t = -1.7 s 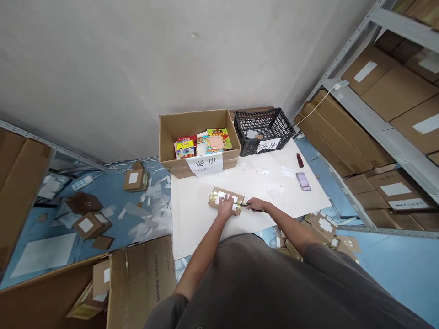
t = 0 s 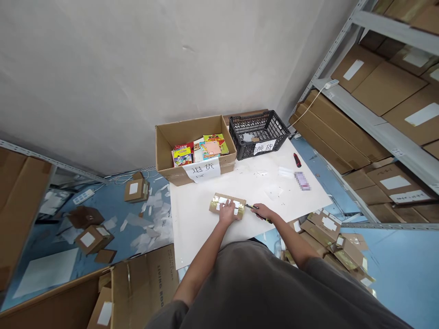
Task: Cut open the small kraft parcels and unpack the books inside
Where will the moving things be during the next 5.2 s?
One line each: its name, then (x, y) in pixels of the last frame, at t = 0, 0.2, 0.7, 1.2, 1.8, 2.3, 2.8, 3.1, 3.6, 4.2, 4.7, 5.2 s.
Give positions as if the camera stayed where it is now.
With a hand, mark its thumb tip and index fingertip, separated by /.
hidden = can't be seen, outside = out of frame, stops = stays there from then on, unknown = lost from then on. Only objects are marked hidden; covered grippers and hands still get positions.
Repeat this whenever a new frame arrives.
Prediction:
small kraft parcel with white label: (227, 207) (228, 209) (228, 208) (229, 210) (230, 210) (233, 213) (229, 209) (230, 209) (230, 210) (233, 211) (232, 210) (230, 206)
yellow and black utility knife: (259, 213) (256, 214) (253, 215) (251, 214) (251, 213) (256, 216) (289, 212) (268, 210) (282, 195) (255, 200) (276, 200) (276, 201)
left hand: (238, 220)/(237, 207) (236, 213)/(234, 201) (235, 208)/(232, 197) (235, 209)/(233, 199) (234, 207)/(232, 199) (239, 209)/(237, 201) (235, 205)/(232, 198) (234, 205)/(231, 198) (236, 205)/(231, 200) (239, 205)/(233, 199) (239, 203)/(232, 199) (229, 205)/(224, 202)
right hand: (250, 210)/(255, 212) (250, 205)/(254, 210) (250, 216)/(249, 213) (248, 214)/(249, 210) (248, 213)/(249, 209) (255, 216)/(255, 212) (282, 212)/(283, 211) (267, 211)/(266, 207) (278, 197)/(279, 196) (254, 202)/(252, 199) (278, 195)/(276, 196) (234, 203)/(239, 193)

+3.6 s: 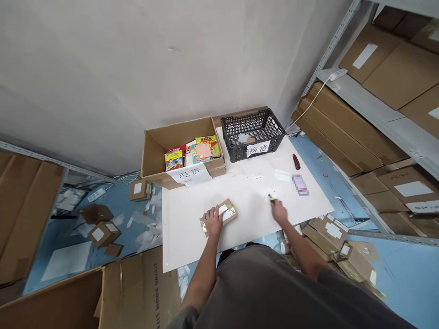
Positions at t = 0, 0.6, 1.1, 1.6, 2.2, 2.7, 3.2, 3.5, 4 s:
small kraft parcel with white label: (219, 217) (222, 218) (222, 217) (219, 212) (215, 216) (214, 222) (213, 219) (208, 217) (208, 217)
yellow and black utility knife: (274, 202) (244, 208) (269, 206) stops
left hand: (223, 213)/(219, 206) (225, 213)/(220, 206) (225, 211)/(219, 205) (215, 213)/(211, 209) (206, 220)/(207, 213) (222, 241)/(212, 226) (221, 237)/(219, 236) (216, 234)/(214, 234) (215, 234)/(213, 235)
right hand: (269, 204)/(271, 203) (243, 210)/(241, 206) (270, 201)/(270, 202) (222, 210)/(229, 198) (222, 209)/(224, 198) (227, 210)/(226, 205) (212, 208)/(204, 204) (206, 217)/(203, 214) (202, 218)/(200, 215)

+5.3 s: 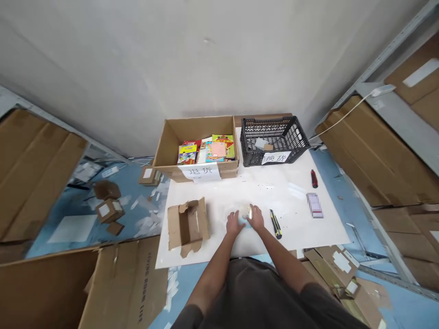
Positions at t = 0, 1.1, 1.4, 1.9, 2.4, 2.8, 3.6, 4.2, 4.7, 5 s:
small yellow and blue book: (247, 213) (246, 218) (245, 217) (243, 205) (242, 184) (243, 180) (246, 181) (236, 188) (222, 183) (219, 168)
translucent white protective wrap: (240, 216) (226, 215) stops
left hand: (243, 225)/(239, 212) (220, 219)/(216, 212) (243, 223)/(242, 215) (241, 213)/(238, 201) (242, 206)/(233, 185) (262, 209)/(245, 184) (247, 208)/(235, 189) (243, 217)/(231, 186) (214, 203)/(206, 180) (203, 174)/(200, 161)
right hand: (249, 218)/(250, 205) (251, 217)/(257, 210) (250, 221)/(252, 215) (252, 209)/(252, 200) (261, 199)/(257, 181) (261, 215)/(256, 193) (264, 206)/(260, 187) (260, 212)/(253, 189) (232, 197)/(229, 179) (216, 172)/(219, 160)

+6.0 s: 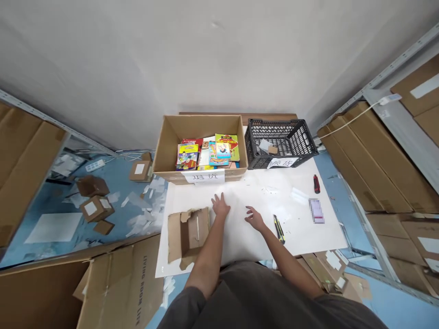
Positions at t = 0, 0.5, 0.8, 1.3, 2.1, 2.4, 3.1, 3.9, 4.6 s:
small kraft parcel with white label: (189, 235) (189, 235) (189, 235) (193, 237) (195, 230) (206, 230) (380, 274) hidden hidden
translucent white protective wrap: (231, 210) (247, 231) (247, 230) (192, 239) (197, 234) (208, 237) (395, 288) hidden hidden
left hand: (230, 207)/(224, 195) (247, 231)/(249, 229) (232, 233)/(232, 227) (178, 265)/(180, 251) (193, 259)/(196, 253) (210, 260)/(209, 247) (378, 301)/(378, 297) (344, 277)/(352, 267) outside
right hand: (246, 219)/(245, 207) (246, 235)/(244, 220) (248, 228)/(248, 225) (191, 240)/(190, 234) (203, 259)/(201, 253) (222, 256)/(219, 255) (386, 314)/(385, 313) (390, 290)/(400, 279) (183, 325)/(169, 314)

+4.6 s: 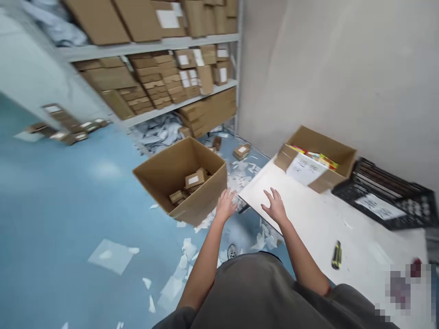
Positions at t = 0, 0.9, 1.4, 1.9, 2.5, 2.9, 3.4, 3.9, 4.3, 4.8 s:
small kraft parcel with shiny tape: (176, 196) (176, 196) (176, 196) (176, 196) (179, 197) (192, 204) (179, 190) (177, 164) (236, 164) (293, 195)
left hand: (236, 204)/(236, 192) (169, 190)/(164, 184) (177, 191)/(171, 185) (179, 198)/(173, 193) (179, 200)/(175, 196) (193, 208)/(188, 203) (180, 195)/(173, 187) (179, 171)/(174, 158) (231, 171)/(236, 156) (282, 198)/(291, 185)
right hand: (263, 204)/(264, 192) (192, 167)/(186, 160) (187, 172)/(181, 166) (186, 188)/(180, 183) (187, 199)/(179, 195) (194, 203)/(186, 200) (186, 190)/(176, 187) unknown

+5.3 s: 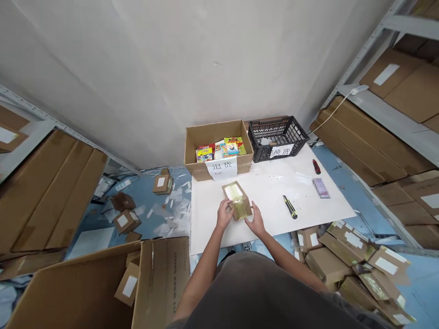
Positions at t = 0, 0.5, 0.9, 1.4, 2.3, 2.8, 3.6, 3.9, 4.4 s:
small kraft parcel with shiny tape: (237, 200) (236, 200) (245, 202) (247, 200) (246, 199) (243, 194) (242, 207) (242, 207) (245, 205)
left hand: (233, 210)/(231, 200) (233, 216)/(233, 204) (243, 207)/(240, 192) (244, 209)/(238, 193) (242, 205)/(235, 194) (243, 208)/(238, 195) (238, 221)/(236, 197) (238, 220)/(235, 196) (244, 217)/(235, 194)
right hand: (245, 218)/(252, 200) (245, 215)/(242, 202) (252, 197)/(251, 189) (256, 209)/(252, 197) (253, 199)/(251, 187) (251, 204)/(247, 193) (262, 202)/(261, 193) (287, 210)/(288, 202) (282, 208)/(284, 203)

